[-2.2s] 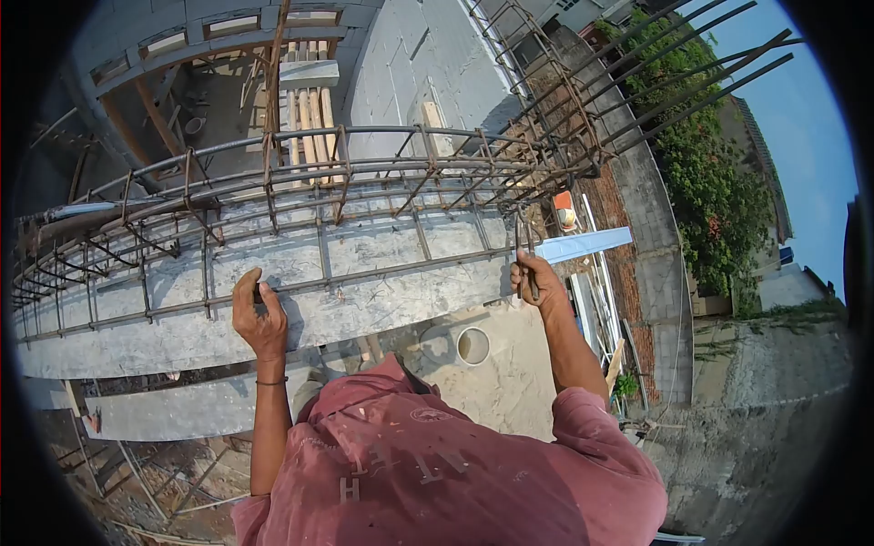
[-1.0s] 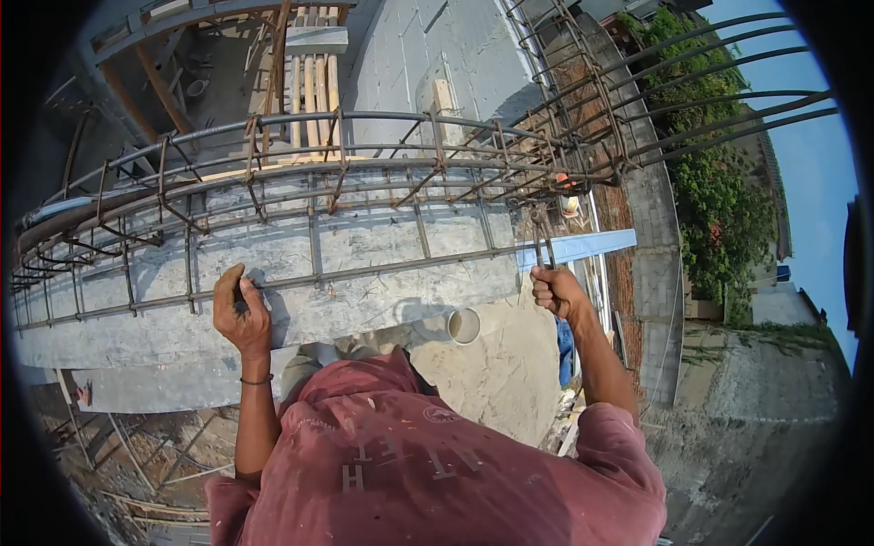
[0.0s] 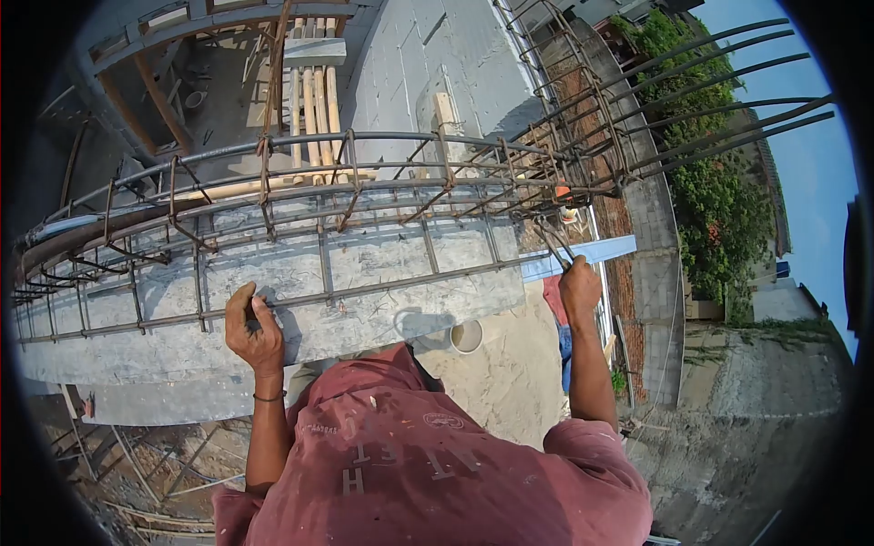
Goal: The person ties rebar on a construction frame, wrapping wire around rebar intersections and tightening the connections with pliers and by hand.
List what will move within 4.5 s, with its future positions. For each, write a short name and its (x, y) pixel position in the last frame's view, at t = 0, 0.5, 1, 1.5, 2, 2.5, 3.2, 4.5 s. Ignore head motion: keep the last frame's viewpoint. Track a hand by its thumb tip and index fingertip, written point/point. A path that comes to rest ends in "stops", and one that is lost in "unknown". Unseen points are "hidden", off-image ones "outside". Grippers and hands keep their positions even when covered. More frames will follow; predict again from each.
steel tying pliers: (554, 246) (542, 262) (544, 262) (554, 247) (556, 242) (534, 253) (550, 245) (538, 254)
right hand: (575, 268)/(578, 267) (531, 279)/(536, 286) (531, 287)/(540, 292) (576, 268)/(583, 247) (582, 262)/(585, 254) (523, 258)/(527, 272) (557, 278)/(563, 263) (526, 274)/(535, 276)

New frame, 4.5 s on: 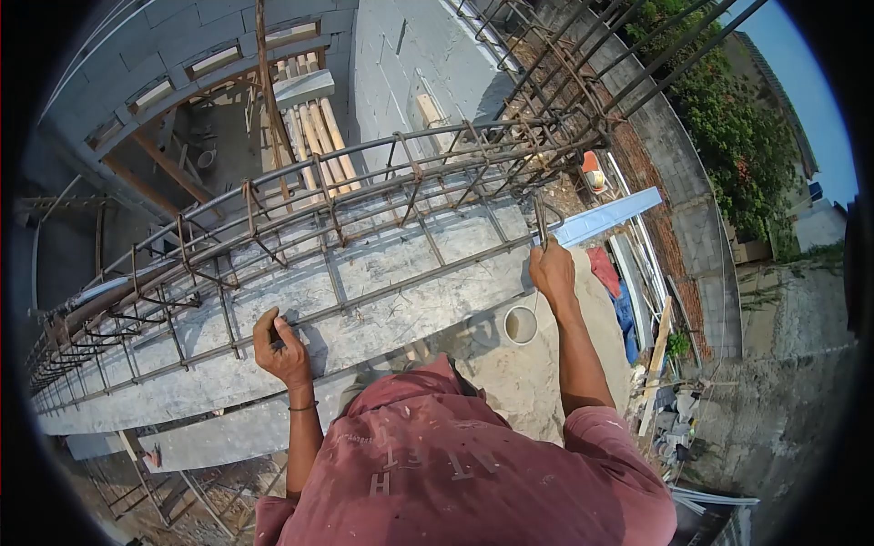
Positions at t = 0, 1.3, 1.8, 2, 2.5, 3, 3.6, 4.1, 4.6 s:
steel tying pliers: (541, 225) (410, 299) (392, 325) (411, 309) (343, 274) (362, 268) stops
thin tie wire: hidden hidden hidden (330, 355) (330, 360) (330, 361) (359, 360) (444, 305) (494, 286)
left hand: (276, 321)/(274, 310) (381, 329)/(376, 318) (371, 322)/(371, 333) (298, 335)/(304, 339) (275, 348)/(285, 345) (277, 348)/(287, 349) (318, 339)/(326, 340) (428, 299)/(424, 291) (429, 276)/(436, 244)
right hand: (535, 248)/(547, 249) (428, 337)/(434, 318) (394, 376)/(404, 346) (420, 345)/(422, 315) (370, 283)/(360, 257) (468, 267)/(463, 262) (462, 272)/(461, 266) (463, 322)/(456, 312) (502, 308)/(498, 305)

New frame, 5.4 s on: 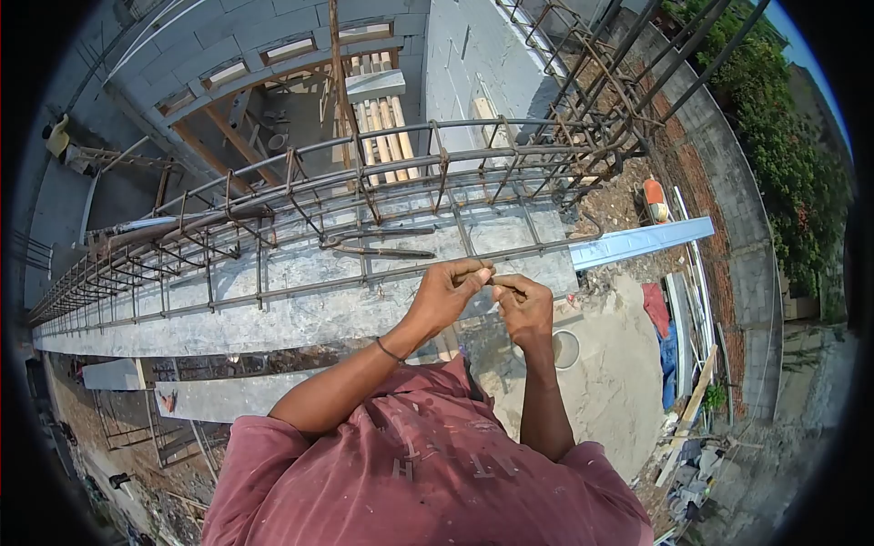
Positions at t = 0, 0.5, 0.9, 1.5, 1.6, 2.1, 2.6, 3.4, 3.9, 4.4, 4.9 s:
thin tie wire: (492, 281) (542, 245) (572, 201) (539, 58) (537, 53) (513, 58) (536, 70) (512, 58) (493, 32) (477, 51) (477, 102)
left hand: (488, 276)/(489, 271) (499, 231)/(496, 220) (473, 77)/(467, 83) (515, 25)/(538, 47) (531, 35)/(539, 47) (505, 67)/(509, 63) (530, 73)/(534, 79) (502, 71)/(508, 47) (488, 58)/(494, 57) (468, 106)/(469, 125) (451, 131)/(452, 117)
right hand: (499, 291)/(496, 283) (552, 273)/(551, 263) (603, 233)/(599, 217) (551, 63)/(548, 57) (543, 63)/(541, 58) (522, 84)/(517, 81) (548, 68)/(548, 59) (527, 57)/(527, 58) (530, 24)/(530, 27) (523, 49)/(528, 58) (492, 54)/(502, 69)

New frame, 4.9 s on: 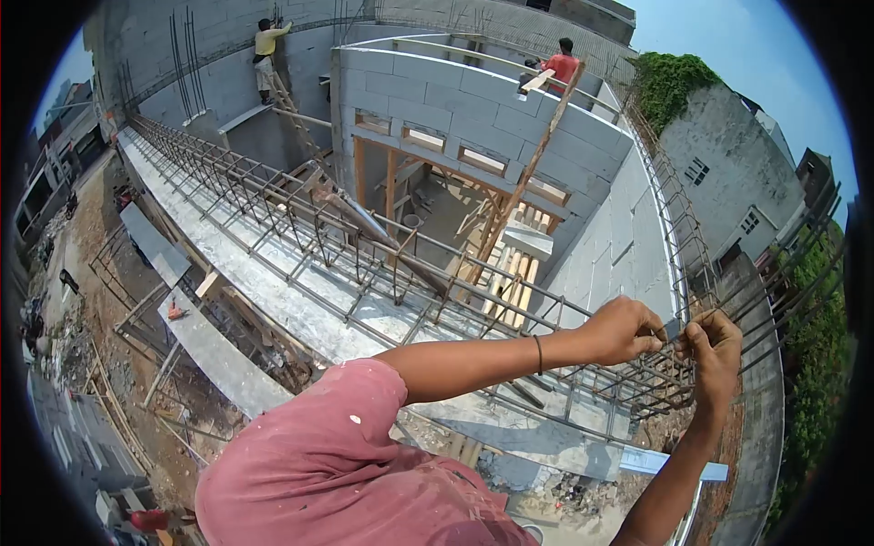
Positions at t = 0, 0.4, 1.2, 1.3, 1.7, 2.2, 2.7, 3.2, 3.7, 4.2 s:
thin tie wire: (673, 339) (662, 313) hidden hidden hidden hidden hidden hidden hidden hidden
left hand: (655, 346)/(656, 339) (646, 306)/(643, 311) (598, 314)/(593, 284) (600, 312)/(590, 282) (601, 310)/(587, 279) (600, 309)/(585, 281) (602, 309)/(585, 278) (604, 292)/(586, 288) (606, 358)/(596, 359) (621, 368)/(613, 366)
right hand: (692, 321)/(691, 329) (684, 281)/(683, 286) (636, 335)/(640, 336) (629, 340)/(633, 340) (623, 341)/(628, 341) (628, 361)/(628, 361) (619, 360)/(626, 354) (619, 353)/(623, 354) (635, 346)/(632, 352) (642, 345)/(640, 347)

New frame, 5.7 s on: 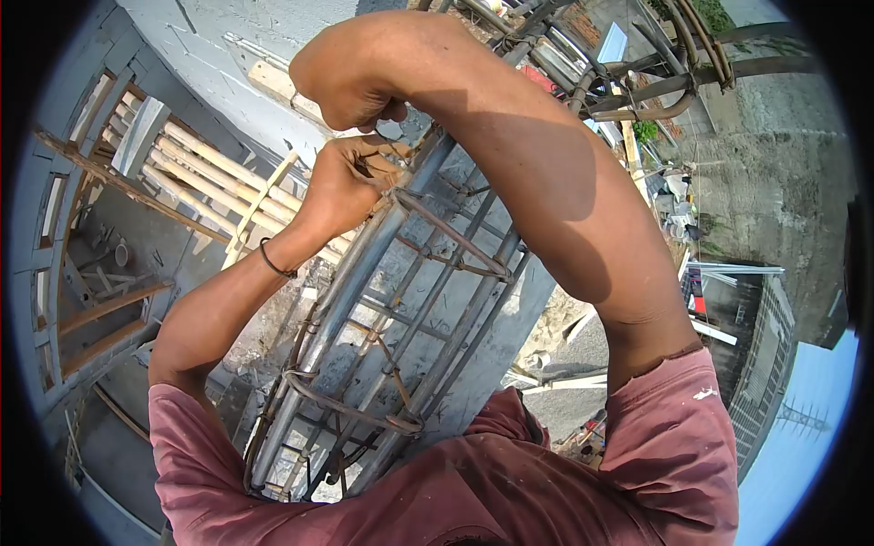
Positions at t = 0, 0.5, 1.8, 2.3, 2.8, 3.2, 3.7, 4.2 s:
thin tie wire: (392, 142) hidden (390, 158) (376, 161) (370, 160) (379, 159) (382, 151) (388, 136)
left hand: (406, 177)/(401, 176) (414, 181)/(411, 163) (374, 188)/(369, 189) (381, 173)/(377, 171) (367, 194)/(371, 174) (387, 201)/(384, 162) (389, 188)/(387, 168) (390, 169)/(380, 167)
right hand: (379, 109)/(363, 115) (366, 118)/(339, 120) (374, 104)/(369, 99) (369, 120)/(368, 110) (379, 132)/(373, 132) (387, 141)/(375, 136) (377, 121)/(378, 119) (390, 103)/(387, 104)

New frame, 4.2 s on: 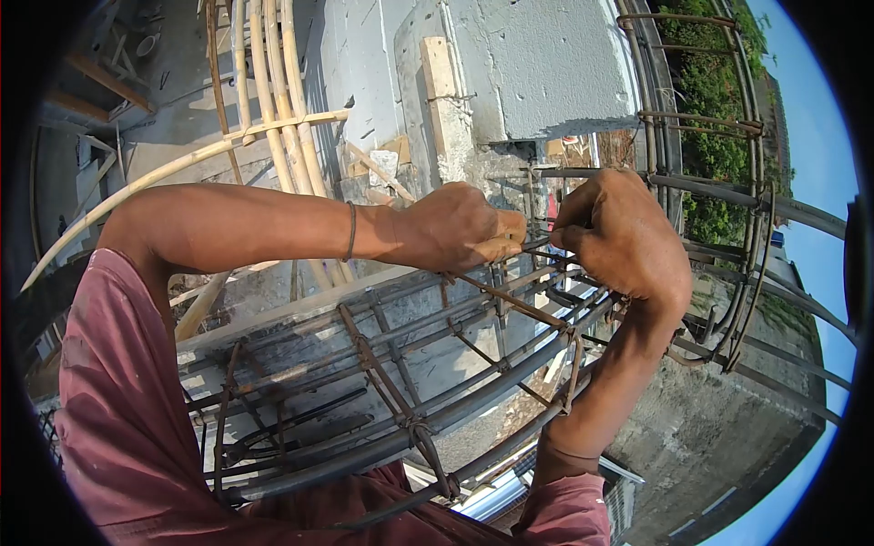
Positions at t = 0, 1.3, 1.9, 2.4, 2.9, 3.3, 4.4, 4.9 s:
thin tie wire: (537, 242) (562, 266) hidden hidden hidden hidden hidden hidden
left hand: (501, 255)/(491, 243) (517, 262)/(533, 260) (511, 235)/(501, 231) (486, 265)/(489, 262) (504, 294)/(513, 261) (505, 296)/(511, 272) (488, 261)/(479, 251) (492, 261)/(501, 212)
right hand: (580, 238)/(573, 232) (588, 234)/(580, 212) (578, 248)/(566, 223) (587, 250)/(574, 231) (570, 294)/(555, 270) (579, 295)/(570, 270) (499, 236)/(499, 223) (505, 228)/(510, 201)

